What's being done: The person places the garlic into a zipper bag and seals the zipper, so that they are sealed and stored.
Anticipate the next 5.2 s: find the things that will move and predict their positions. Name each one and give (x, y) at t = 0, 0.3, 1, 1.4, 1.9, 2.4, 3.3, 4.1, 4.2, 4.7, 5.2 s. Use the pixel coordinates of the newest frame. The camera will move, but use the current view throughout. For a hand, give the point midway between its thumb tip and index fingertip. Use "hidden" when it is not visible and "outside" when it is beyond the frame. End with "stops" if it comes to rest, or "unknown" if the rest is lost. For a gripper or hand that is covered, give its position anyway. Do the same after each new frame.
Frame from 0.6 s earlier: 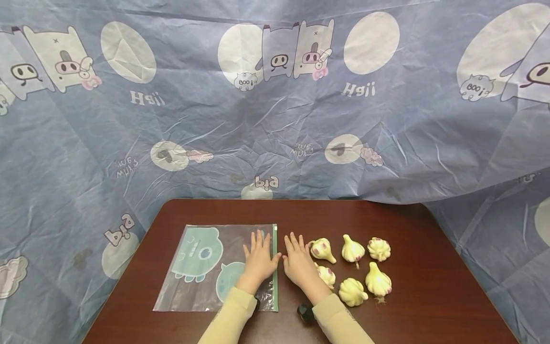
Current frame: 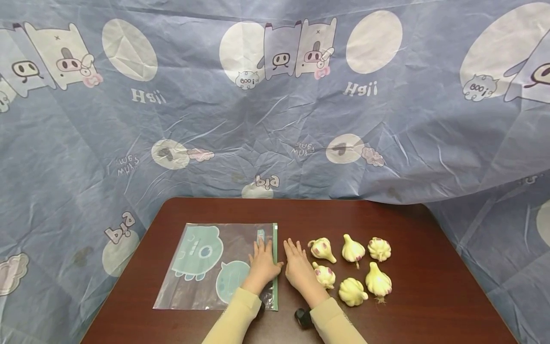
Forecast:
left hand: (283, 252) (281, 254) (270, 249) (268, 252) (268, 252) (267, 254) (262, 254) (239, 243) (241, 244) (251, 243) (253, 243)
right hand: (293, 252) (292, 256) (282, 259) (279, 266) (280, 266) (276, 266) (275, 263) (283, 267) (282, 265) (276, 255) (281, 248)

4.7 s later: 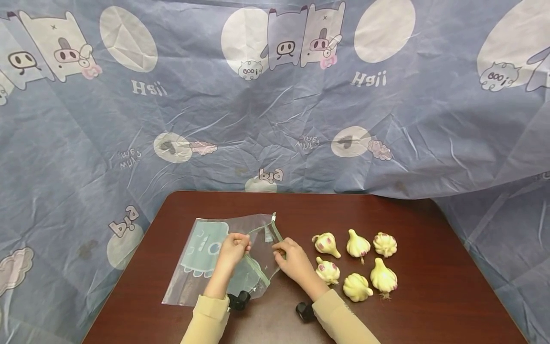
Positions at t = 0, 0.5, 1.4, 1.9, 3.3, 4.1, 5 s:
clear zipper bag with green cartoon print: (225, 261) (226, 261) (239, 263) (238, 261) (239, 257) stops
left hand: (254, 238) (257, 239) (247, 235) (263, 237) (265, 240) stops
right hand: (280, 251) (285, 243) (299, 248) (297, 243) (294, 252) (347, 233) (394, 264)

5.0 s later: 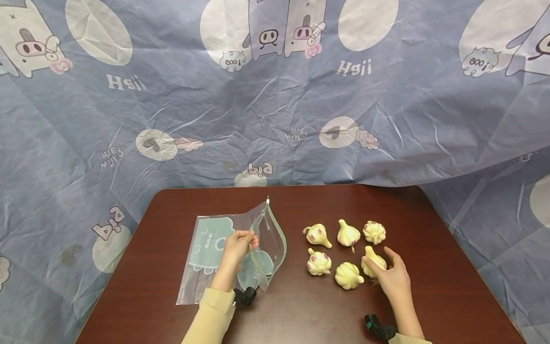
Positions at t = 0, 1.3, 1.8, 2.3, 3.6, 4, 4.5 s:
garlic bulb: (373, 265) (344, 236) (281, 238) (272, 239) (272, 246) (272, 248) (262, 254)
right hand: (383, 252) (349, 232) (284, 234) (275, 236) (279, 247) (277, 245) (279, 241)

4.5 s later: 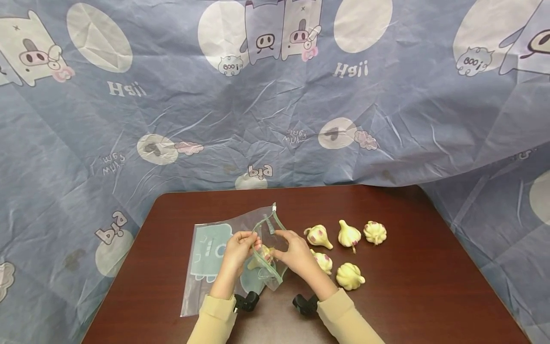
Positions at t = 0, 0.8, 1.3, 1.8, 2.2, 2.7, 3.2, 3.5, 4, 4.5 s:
garlic bulb: (349, 276) (349, 276) (349, 276) (349, 276) (349, 276) (349, 277) (354, 269) (342, 258) (303, 240) (278, 253)
right hand: (279, 242) (345, 237) (362, 256) (362, 273) (353, 275) (353, 275) (357, 267) (346, 256) (307, 241) (282, 254)

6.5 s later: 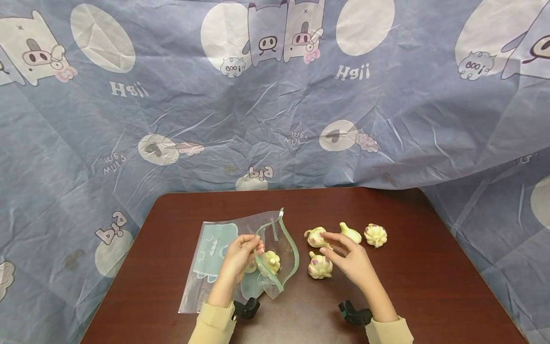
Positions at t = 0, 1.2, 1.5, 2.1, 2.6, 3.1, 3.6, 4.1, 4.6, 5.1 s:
garlic bulb: (321, 267) (320, 266) (319, 266) (315, 257) (296, 250) (283, 247) (279, 256) (270, 266) stops
right hand: (327, 243) (322, 265) (322, 264) (317, 257) (300, 248) (288, 246) (284, 256) (274, 264) (276, 259) (294, 248)

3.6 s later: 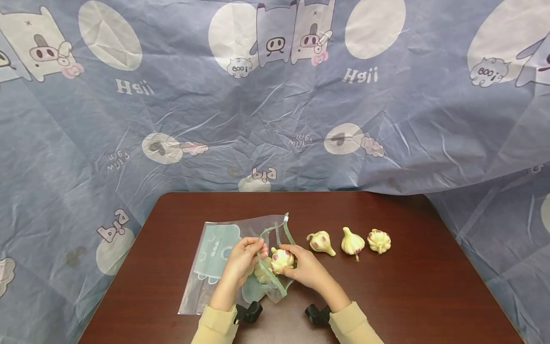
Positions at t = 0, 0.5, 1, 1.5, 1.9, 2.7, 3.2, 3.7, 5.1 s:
garlic bulb: (282, 260) (272, 269) stops
right hand: (286, 259) (276, 268) (278, 263) (297, 252) (325, 250) (383, 250) (389, 249) (388, 243) (387, 244)

